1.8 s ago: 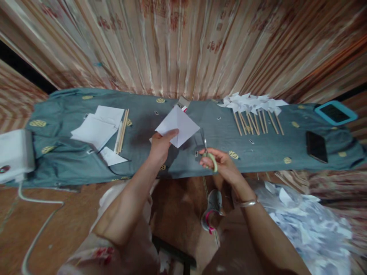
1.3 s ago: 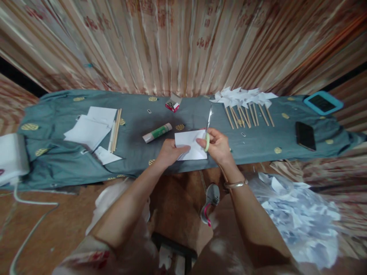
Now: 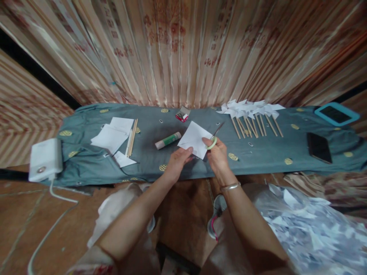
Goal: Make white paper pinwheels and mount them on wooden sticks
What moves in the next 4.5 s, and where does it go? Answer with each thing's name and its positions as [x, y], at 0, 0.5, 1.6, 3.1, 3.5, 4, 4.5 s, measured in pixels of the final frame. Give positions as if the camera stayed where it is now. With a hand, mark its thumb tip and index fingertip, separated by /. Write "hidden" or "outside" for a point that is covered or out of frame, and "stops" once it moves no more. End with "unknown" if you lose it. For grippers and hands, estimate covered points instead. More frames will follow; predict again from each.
white paper square with diagonal slits: [196, 140] [175, 131] [176, 134] [179, 135] stops
scissors with light green handles: [214, 137] [198, 152] [191, 159] stops
left hand: [193, 147]/[194, 148] [170, 133]/[174, 134] [172, 134]/[175, 135] [173, 137]/[177, 136] stops
right hand: [203, 138]/[206, 137] [197, 155]/[190, 153] [187, 173]/[185, 167] [187, 169]/[187, 165] stops

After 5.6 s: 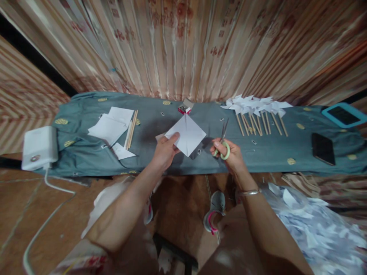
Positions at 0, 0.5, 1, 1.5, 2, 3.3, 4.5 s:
white paper square with diagonal slits: [186, 135] [198, 148] [198, 152] [201, 154] [206, 149] [181, 124] [184, 127]
scissors with light green handles: [222, 141] [220, 141] [217, 143] [219, 144] [224, 141] [201, 150] [198, 153]
left hand: [179, 133]/[181, 133] [196, 142]/[194, 144] [200, 151]/[196, 148] [192, 149]/[190, 150] [185, 139]/[184, 140] [179, 126]/[181, 124] [180, 129]/[183, 124]
right hand: [213, 143]/[213, 144] [207, 149]/[209, 144] [205, 155]/[207, 146] [208, 154]/[207, 146] [211, 151]/[213, 145] [199, 155]/[192, 154] [194, 166]/[191, 160]

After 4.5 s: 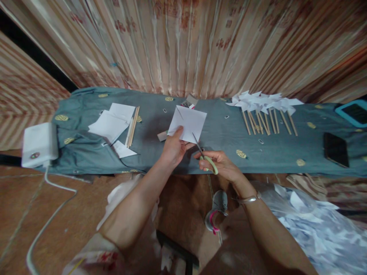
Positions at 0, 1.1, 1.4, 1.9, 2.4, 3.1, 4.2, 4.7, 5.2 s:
white paper square with diagonal slits: [187, 125] [190, 126] [189, 127] [191, 128] [191, 127] [190, 126] [196, 139] [199, 143] [199, 143]
scissors with light green handles: [202, 153] [202, 152] [203, 153] [203, 153] [203, 152] [203, 153] [227, 141] [229, 137] [231, 133]
left hand: [184, 127]/[187, 122] [186, 130]/[189, 125] [186, 129]/[189, 124] [188, 131]/[192, 127] [187, 130]/[191, 126] [187, 129]/[190, 125] [194, 139]/[198, 138] [217, 160]/[219, 162] [196, 151]/[199, 147]
right hand: [197, 167]/[195, 160] [197, 164]/[195, 160] [197, 165]/[196, 160] [197, 163]/[197, 159] [198, 163]/[197, 159] [197, 164]/[198, 160] [220, 150]/[226, 143] [225, 145]/[226, 142] [214, 137]/[215, 134]

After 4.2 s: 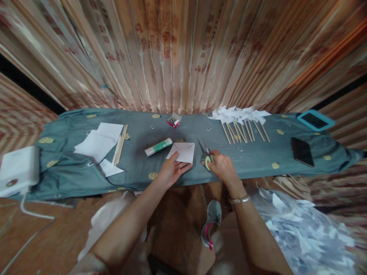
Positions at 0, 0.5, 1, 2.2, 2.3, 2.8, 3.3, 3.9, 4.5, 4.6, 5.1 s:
green and white glue stick: [159, 146] [159, 146] [159, 146] [159, 146] [159, 146] [161, 147] [180, 145] [195, 146] [204, 145] [208, 144] [202, 144]
white glue stick cap: [149, 152] [149, 152] [149, 152] [149, 152] [149, 152] [151, 152] [170, 155] [182, 151] [172, 151] [171, 151] [164, 151]
left hand: [180, 153]/[183, 151] [201, 171]/[204, 173] [183, 164]/[185, 160] [175, 169]/[177, 170] [172, 168]/[173, 171] [156, 152]/[156, 145] [176, 149]/[176, 147] [179, 150]/[181, 151] [172, 152]/[175, 145] [178, 156]/[182, 152] [189, 171]/[190, 161]
right hand: [205, 161]/[210, 154] [209, 156]/[210, 153] [198, 150]/[199, 147] [195, 147]/[193, 143] [195, 146]/[193, 143] [199, 144]/[198, 140] [186, 151]/[185, 147] [192, 143]/[192, 149] [199, 145]/[199, 145] [199, 144]/[201, 146] [190, 149]/[195, 148]

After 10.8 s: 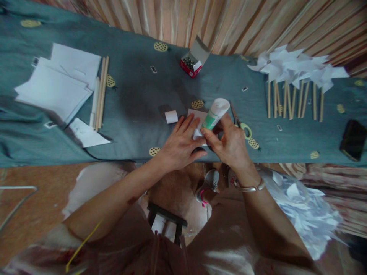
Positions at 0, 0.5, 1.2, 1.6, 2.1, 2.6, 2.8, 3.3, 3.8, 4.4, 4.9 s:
green and white glue stick: [214, 115] [218, 116] [221, 113] [218, 111] [215, 110] [213, 113] [213, 115] [217, 116] [222, 115] [216, 110] [214, 116]

